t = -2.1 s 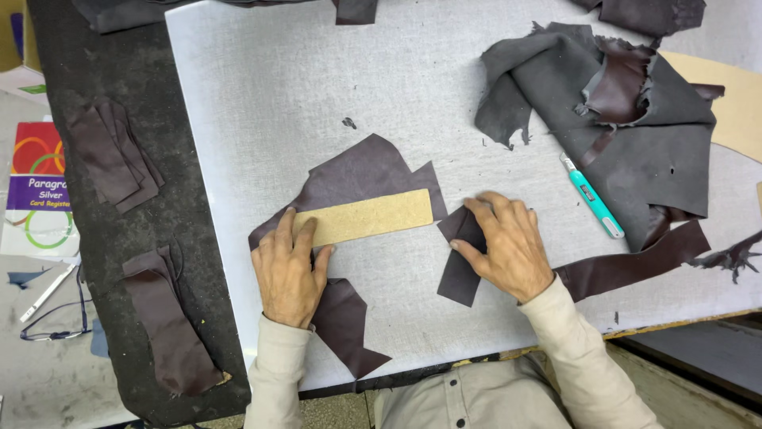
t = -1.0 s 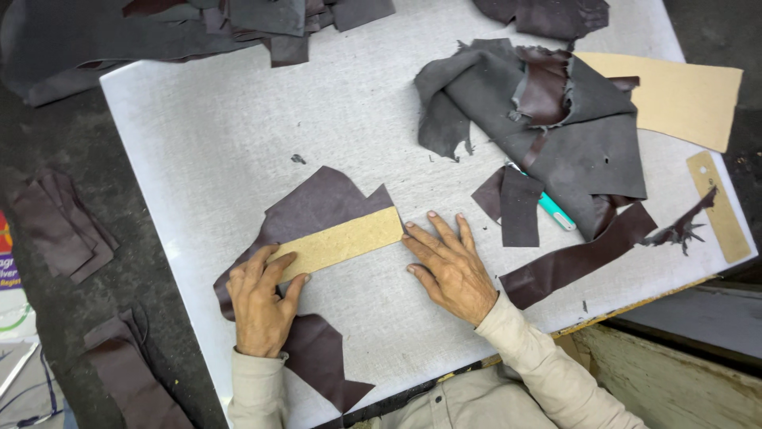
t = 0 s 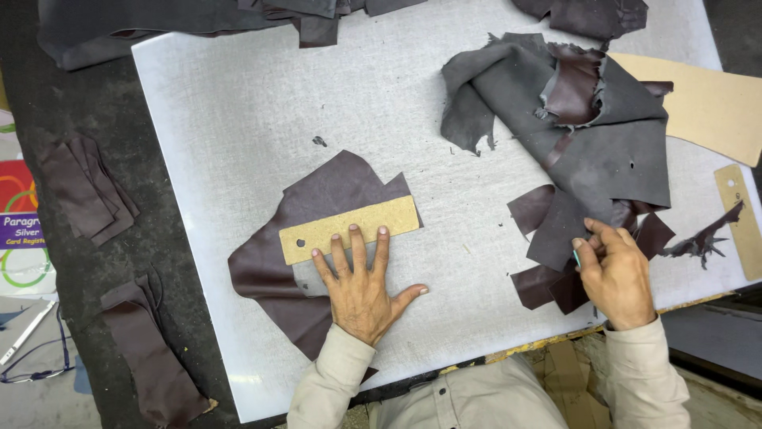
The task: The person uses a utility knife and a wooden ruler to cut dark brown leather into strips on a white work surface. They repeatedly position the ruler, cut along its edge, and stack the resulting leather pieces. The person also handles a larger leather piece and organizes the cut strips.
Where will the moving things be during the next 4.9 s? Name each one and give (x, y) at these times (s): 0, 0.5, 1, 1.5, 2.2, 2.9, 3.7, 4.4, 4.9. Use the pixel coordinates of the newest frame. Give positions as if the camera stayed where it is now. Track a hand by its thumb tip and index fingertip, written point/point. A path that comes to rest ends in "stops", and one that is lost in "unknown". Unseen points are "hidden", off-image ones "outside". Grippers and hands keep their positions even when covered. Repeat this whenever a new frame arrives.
teal utility knife: (579, 256) (621, 244) (482, 242) (422, 220) (339, 220) (390, 202) (352, 237) (313, 272) (355, 265)
long dark brown leather band: (571, 280) (595, 267) stops
left hand: (429, 291)/(382, 232) (432, 284)/(385, 225) (432, 286)/(384, 226) (425, 286)/(382, 226) (432, 299)/(382, 232) (428, 303)/(384, 236) (353, 224)/(396, 214) (382, 218)/(383, 206) (384, 219)/(394, 212)
right hand: (579, 242)/(587, 221) (617, 258)/(639, 244) (479, 254)/(481, 228) (432, 237)/(429, 208) (338, 228)/(330, 212) (398, 216)/(374, 202) (294, 273)/(300, 263) (315, 285)/(309, 268) (317, 277)/(306, 267)

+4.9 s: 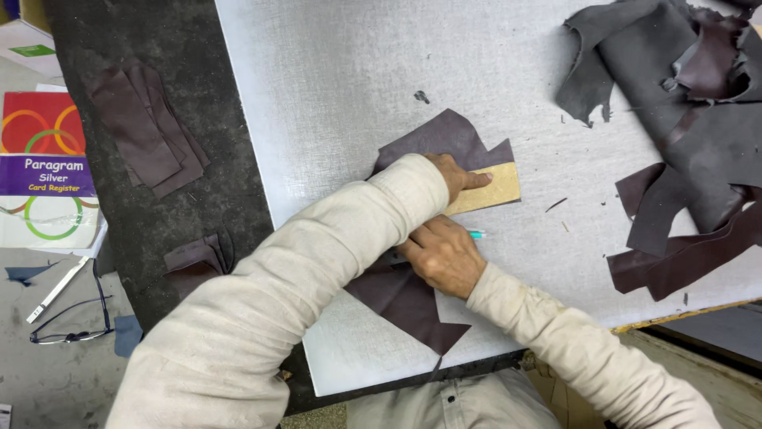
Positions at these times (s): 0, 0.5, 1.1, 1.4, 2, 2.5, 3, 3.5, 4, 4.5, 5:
wooden ruler with a hole: (467, 193) (476, 213) (331, 200) (326, 196) (273, 178) (273, 178) (267, 172) (253, 174) (136, 174) (475, 241) (468, 238)
teal utility knife: (458, 236) (590, 232) (516, 201) (664, 171) (480, 307) (606, 208) (529, 288) (536, 301) (536, 303) (539, 310) (551, 282)
irregular dark brown leather piece: (423, 143) (423, 143) (423, 143) (423, 143) (383, 232) (431, 239) (422, 239) (413, 223) stops
rectangular brown leather strip: hidden (452, 183) (446, 202) (603, 181) (619, 166) stops
left hand: (480, 189)/(481, 182) (453, 232)/(486, 187) (340, 226)/(320, 191) (335, 227)/(301, 193) (380, 167)/(364, 172) (371, 241)/(334, 219) (287, 229)/(239, 210) (270, 236)/(215, 215) (126, 231)/(108, 235) (403, 242)/(377, 210) (392, 282)/(385, 265)
right hand: (408, 247)/(400, 235) (563, 220)/(577, 202) (503, 206)/(508, 196) (636, 163)/(669, 155) (454, 310)/(462, 307) (577, 202)/(588, 183) (473, 287)/(472, 244) (488, 296)/(490, 253) (489, 298)/(493, 256) (510, 295)/(510, 266) (537, 274)/(526, 247)

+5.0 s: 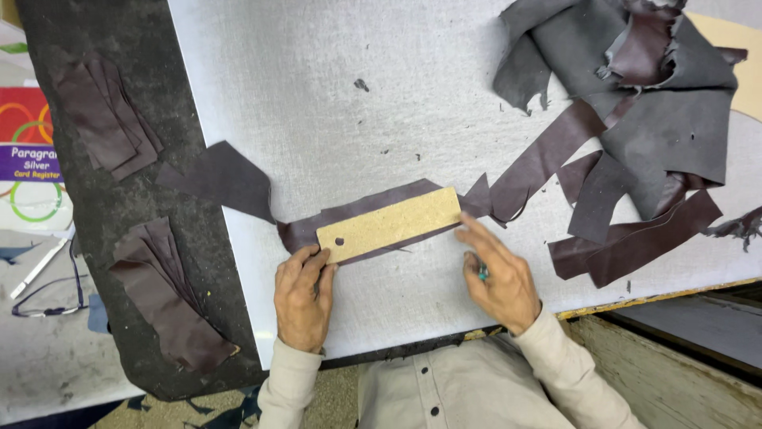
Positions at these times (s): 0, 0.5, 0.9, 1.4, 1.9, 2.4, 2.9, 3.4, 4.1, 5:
wooden ruler with a hole: (388, 224) (388, 231) (387, 230) (387, 230) (387, 230) (387, 230) (387, 230) (387, 230) (400, 275) (523, 233)
teal utility knife: (481, 271) (479, 270) (510, 242) (470, 219) (431, 228) (397, 218) (518, 260) (510, 261) (500, 263) (473, 285)
rectangular brown leather strip: hidden hidden hidden hidden hidden hidden hidden hidden (387, 231) (367, 340)
left hand: (331, 268)/(323, 252) (332, 277)/(323, 261) (459, 298)/(425, 240) (475, 305)/(433, 227) (474, 308)/(422, 239) (470, 309)/(419, 244) (411, 267)/(415, 227) (400, 228)/(449, 209) (396, 297)/(404, 266) (365, 353)/(375, 332)
right hand: (470, 263)/(457, 236) (473, 264)/(465, 245) (503, 247)/(508, 224) (469, 237)/(466, 213) (421, 233)/(411, 218) (365, 241)/(346, 223) (482, 248)/(483, 228) (341, 275)/(343, 275) (468, 248)/(483, 223) (444, 282)/(446, 262)

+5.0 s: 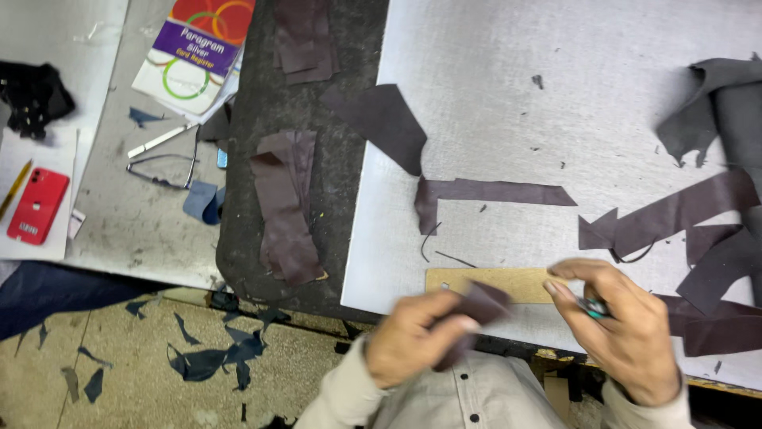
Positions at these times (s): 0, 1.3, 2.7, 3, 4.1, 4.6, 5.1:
teal utility knife: (589, 306) (550, 256) (567, 243) (626, 286) (444, 243) (443, 243) (483, 271)
irregular dark brown leather piece: (429, 185) (455, 259) (466, 229) (477, 236) (485, 242) (492, 245) (491, 246)
rectangular brown leather strip: (474, 316) (319, 186) stops
left hand: (470, 327)/(476, 314) (436, 236)/(436, 236) (432, 223)/(424, 223) (431, 231)/(424, 229) (428, 244)/(421, 244) (428, 243)/(419, 242) (433, 241)/(420, 229)
right hand: (557, 294)/(565, 275) (512, 268)/(500, 255) (536, 230)/(526, 222) (604, 275)/(613, 264) (441, 262)/(451, 238) (445, 264)/(453, 235) (464, 311)/(470, 293)

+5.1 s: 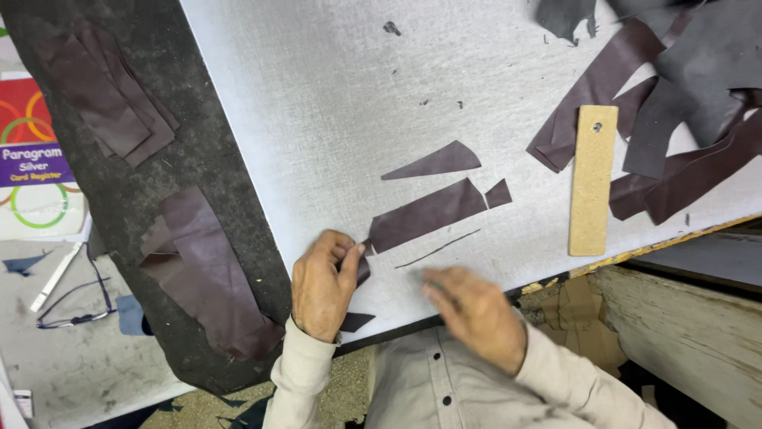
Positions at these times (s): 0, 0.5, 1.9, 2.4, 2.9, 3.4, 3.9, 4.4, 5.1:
wooden ruler with a hole: (593, 180) (593, 180) (599, 180) (697, 170) stops
teal utility knife: (428, 242) (478, 247) (602, 229) outside outside outside outside (578, 19) (543, 165)
irregular dark brown leather piece: (423, 216) (348, 213) (468, 275) hidden hidden hidden hidden hidden hidden
triangular brown leather offcut: (438, 161) (438, 161) (458, 156) (540, 282) (519, 276) (540, 267) stops
large brown leather piece with a slit: hidden hidden hidden outside outside outside (593, 152) (447, 156) (424, 146)
crumpled grey-backed leather hide: (697, 45) (697, 45) (697, 45) (697, 45) outside outside stops
left hand: (363, 243)/(345, 237) (341, 220)/(331, 215) (435, 164)/(414, 141) (516, 297)/(512, 273) (479, 278)/(465, 256) (453, 267)/(437, 255) (472, 218)/(494, 176) (336, 214)/(313, 193) (292, 214)/(284, 211)
right hand: (426, 294)/(423, 272) (455, 242)/(462, 232) (559, 238)/(604, 218) (747, 166)/outside outside outside (724, 181)/outside (544, 21)/outside (531, 158)/(530, 145)

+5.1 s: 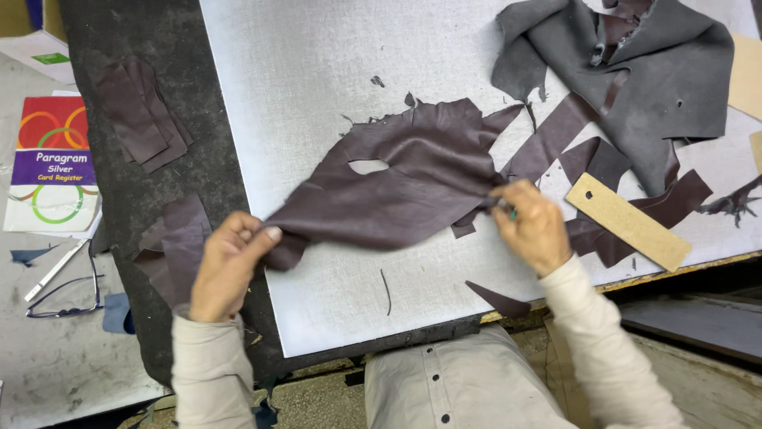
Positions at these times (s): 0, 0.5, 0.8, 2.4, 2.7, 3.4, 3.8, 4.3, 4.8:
teal utility knife: (506, 209) (619, 98) (566, 182) hidden hidden (512, 289) (690, 288) (697, 269) (707, 244)
large brown leather piece with a slit: (399, 181) (382, 91) (381, 208) (369, 177) (389, 175) (411, 167) stops
tan rounded template strip with a hole: (756, 153) (756, 153) (756, 153) (756, 153) (756, 153) (756, 153) (756, 153) outside (663, 152)
left hand: (277, 228)/(271, 226) (211, 181)/(190, 174) (262, 258)/(236, 245) (414, 230)/(372, 179) (392, 253)/(344, 207) (410, 211)/(355, 156) (395, 233)/(345, 183) (356, 268)/(292, 240) (310, 284)/(284, 269)
right hand: (496, 201)/(495, 190) (622, 91)/(606, 84) (553, 169)/(553, 155) unknown

